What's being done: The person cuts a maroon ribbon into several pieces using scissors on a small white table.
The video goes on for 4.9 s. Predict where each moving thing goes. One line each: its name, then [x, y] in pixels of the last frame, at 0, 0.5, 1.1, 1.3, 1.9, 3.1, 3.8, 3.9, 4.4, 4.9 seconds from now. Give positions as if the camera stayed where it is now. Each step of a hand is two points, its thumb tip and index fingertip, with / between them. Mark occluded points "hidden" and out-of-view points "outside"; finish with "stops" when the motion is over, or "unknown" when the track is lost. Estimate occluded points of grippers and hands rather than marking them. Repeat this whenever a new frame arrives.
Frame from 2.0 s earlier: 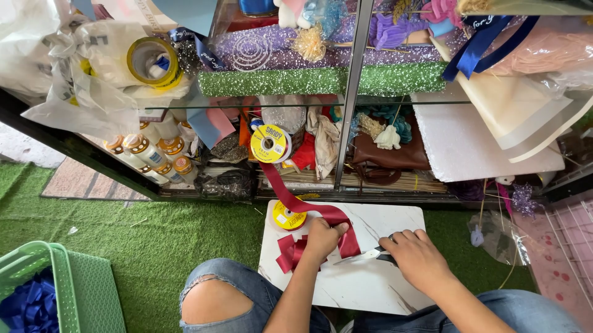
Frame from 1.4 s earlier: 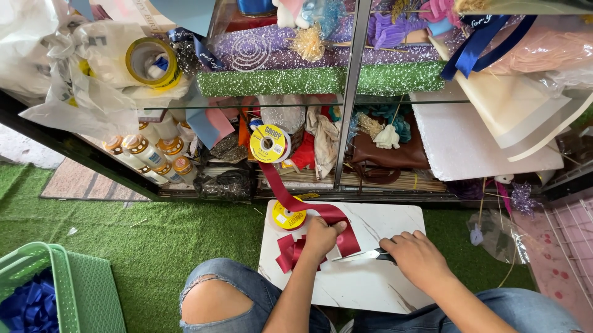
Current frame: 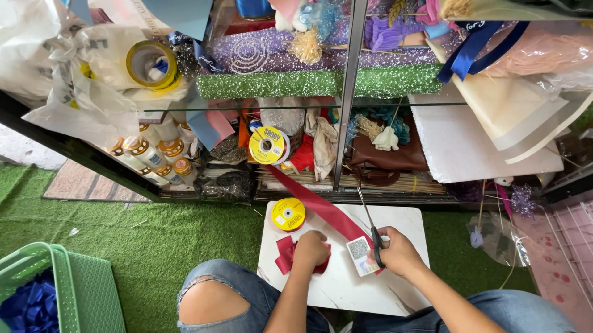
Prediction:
black-handled scissors: [373, 229] [391, 228] [385, 221] [385, 220] [384, 221] [383, 222] [381, 222] [384, 219] [367, 233] [370, 231]
long maroon ribbon: [320, 206] [325, 209] [313, 208] [312, 205] [309, 203] [323, 203] [317, 212] [309, 219] [308, 214] [310, 219]
small printed card: [362, 256] [383, 255] [362, 240] [362, 240] [361, 242] [367, 251] [365, 254] [360, 247] [363, 243] [360, 242]
left hand: [323, 249]/[325, 239] [361, 251]/[346, 261] [365, 238]/[364, 239] [365, 240]/[364, 233] [361, 237]/[362, 236] [359, 248]/[366, 251] [359, 239]/[357, 239] [353, 233]/[351, 233] [353, 233]/[350, 234] [353, 230]/[339, 235]
right hand: [370, 254]/[374, 239] [391, 255]/[391, 237] [371, 241]/[378, 228] [371, 241]/[378, 227] [368, 240]/[376, 227] [370, 244]/[375, 234] [368, 242]/[374, 232] [366, 243]/[377, 228] [355, 262]/[374, 227] [354, 259]/[374, 226]

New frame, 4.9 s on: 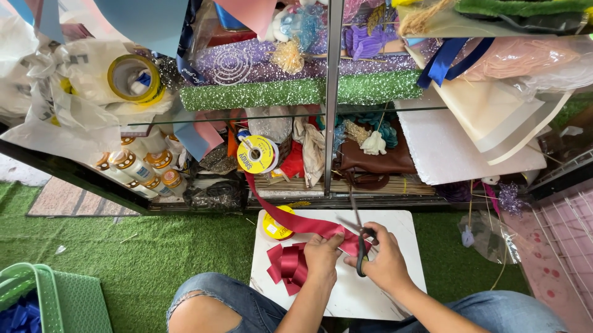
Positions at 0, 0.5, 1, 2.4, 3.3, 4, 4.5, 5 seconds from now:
black-handled scissors: [360, 232] [380, 225] [379, 225] [365, 230] [398, 244] [386, 255] stops
long maroon ribbon: [301, 223] [304, 219] [303, 221] [294, 222] [279, 216] [279, 216] [282, 218] [277, 216]
small printed card: [351, 243] [353, 243] [352, 244] [348, 238] [331, 247] [333, 250] [330, 253] [326, 251]
left hand: [344, 232]/[330, 238] [344, 231]/[338, 229] [346, 231]/[347, 224] [343, 226]/[339, 222] [333, 232]/[336, 222] [334, 235]/[340, 225] [333, 237]/[339, 227] [330, 236]/[335, 225]
right hand: [346, 261]/[365, 227] [362, 243]/[372, 231] [361, 245]/[371, 233] [353, 255]/[368, 226] [439, 258]/[407, 228] [426, 260]/[391, 238] [423, 260]/[387, 242] [420, 262]/[388, 239]

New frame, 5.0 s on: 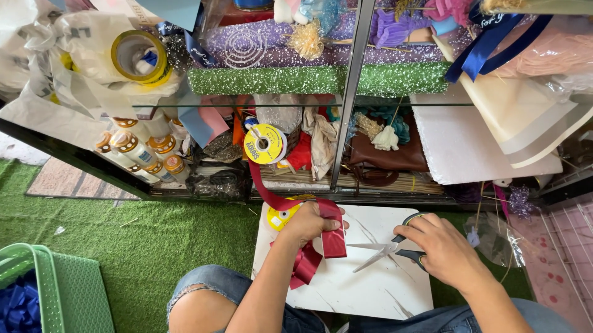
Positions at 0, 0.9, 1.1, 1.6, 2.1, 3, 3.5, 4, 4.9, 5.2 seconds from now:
black-handled scissors: [390, 248] [375, 250] [371, 254] [370, 252] [371, 249] [374, 257] [385, 226] [383, 224] [384, 217] [369, 227]
long maroon ribbon: [285, 203] [289, 197] [284, 196] [283, 197] [287, 200] [292, 201] [295, 203] [308, 209] stops
small printed card: [334, 240] [339, 240] [338, 240] [340, 240] [343, 236] [345, 236] [353, 234] [366, 245] [362, 235] [352, 250]
left hand: [339, 225]/[343, 215] [343, 226]/[347, 215] [342, 225]/[346, 215] [345, 224]/[348, 213] [346, 219]/[348, 208] [346, 219]/[348, 208] [345, 225]/[346, 216] [327, 244]/[324, 228] [342, 223]/[349, 226] [355, 243]/[354, 239]
right hand: [427, 256]/[396, 232] [410, 257]/[380, 234] [400, 258]/[375, 239] [402, 258]/[380, 242] [402, 255]/[382, 237] [405, 256]/[386, 251] [368, 244]/[378, 228] [369, 247]/[376, 232] [365, 239]/[374, 225] [358, 250]/[361, 237]

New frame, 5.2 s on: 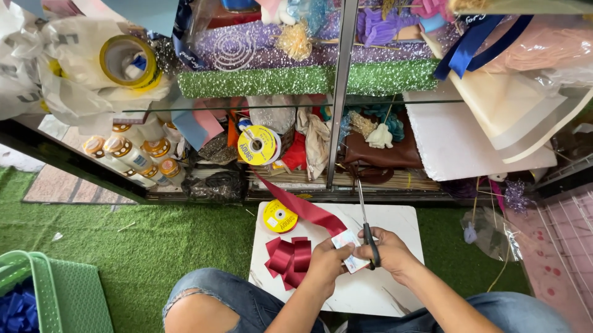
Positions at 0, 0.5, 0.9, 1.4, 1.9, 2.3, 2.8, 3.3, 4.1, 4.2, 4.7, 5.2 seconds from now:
black-handled scissors: [366, 227] [375, 220] [375, 220] [376, 225] [384, 214] [378, 219] [366, 227] [366, 224] [367, 225] [366, 226] [391, 245] [383, 249]
long maroon ribbon: [303, 207] [309, 202] [310, 203] [309, 199] [309, 206] [304, 209] [304, 211] [299, 216] [300, 213] [301, 213] [288, 209] [285, 213]
small printed card: [350, 251] [353, 241] [353, 241] [348, 240] [357, 246] [358, 253] [351, 264] [349, 251] [348, 253] [348, 253] [326, 249] [326, 252]
left hand: [352, 244]/[352, 240] [349, 232]/[351, 231] [349, 232]/[350, 230] [347, 232]/[345, 231] [347, 243]/[351, 242] [339, 230]/[350, 239] [348, 250]/[346, 264] [339, 234]/[341, 240] [340, 233]/[341, 235] [340, 233]/[340, 234] [325, 227]/[303, 236] [327, 231]/[311, 239]
right hand: [355, 251]/[359, 237] [361, 244]/[367, 230] [360, 244]/[366, 229] [359, 243]/[363, 228] [367, 241]/[372, 227] [367, 247]/[370, 235] [358, 256]/[362, 243] [355, 251]/[359, 236] [355, 251]/[360, 238] [356, 252]/[360, 239] [434, 249]/[395, 231] [429, 249]/[387, 237]

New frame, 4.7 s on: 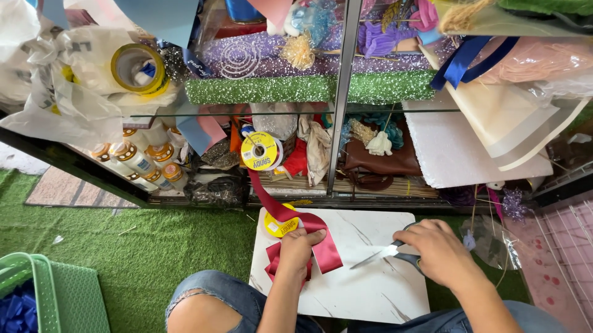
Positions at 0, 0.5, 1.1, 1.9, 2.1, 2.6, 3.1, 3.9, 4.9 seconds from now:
black-handled scissors: [390, 251] [382, 255] [377, 257] [365, 264] [365, 262] [363, 262] [389, 224] [368, 228] [375, 224]
long maroon ribbon: [289, 214] [286, 218] [287, 214] [290, 214] [289, 214] [288, 213] [296, 213] [308, 207] [305, 211]
small printed card: [326, 254] [326, 257] [328, 256] [331, 255] [331, 254] [332, 252] [341, 252] [357, 258] [354, 246]
left hand: [325, 232]/[303, 241] [327, 236]/[311, 244] [329, 237]/[325, 239] [331, 236]/[327, 239] [331, 234]/[325, 238] [328, 232]/[317, 241] [334, 232]/[331, 231] [303, 253]/[305, 238] [351, 240]/[348, 238]
right hand: [433, 255]/[394, 237] [427, 255]/[386, 243] [416, 252]/[380, 243] [400, 253]/[372, 252] [398, 255]/[373, 251] [395, 255]/[372, 253] [378, 245]/[386, 227] [356, 250]/[362, 236] [358, 241]/[365, 233]

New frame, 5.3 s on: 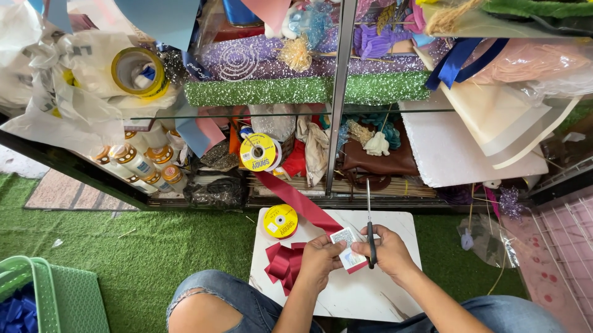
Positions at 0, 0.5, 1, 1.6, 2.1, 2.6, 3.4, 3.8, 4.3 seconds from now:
black-handled scissors: [370, 225] [368, 231] [367, 227] [369, 224] [364, 227] [366, 225] [361, 235] [369, 229] [386, 256]
long maroon ribbon: [305, 207] [306, 204] [305, 217] [298, 218] [299, 218] [292, 223] [288, 224] [295, 214] [294, 214]
small printed card: [349, 249] [346, 248] [350, 257] [348, 257] [347, 256] [339, 253] [335, 246] [331, 253] [330, 259]
left hand: [346, 242]/[345, 238] [345, 242]/[343, 240] [339, 247]/[341, 252] [342, 242]/[344, 246] [343, 240]/[343, 244] [333, 234]/[328, 245] [323, 229]/[322, 230] [325, 232]/[325, 228] [330, 237]/[307, 244]
right hand: [354, 246]/[361, 235] [356, 250]/[355, 235] [359, 256]/[360, 241] [355, 250]/[360, 234] [354, 253]/[358, 240] [352, 251]/[356, 232] [341, 262]/[352, 232] [383, 250]/[373, 218] [426, 259]/[389, 245]

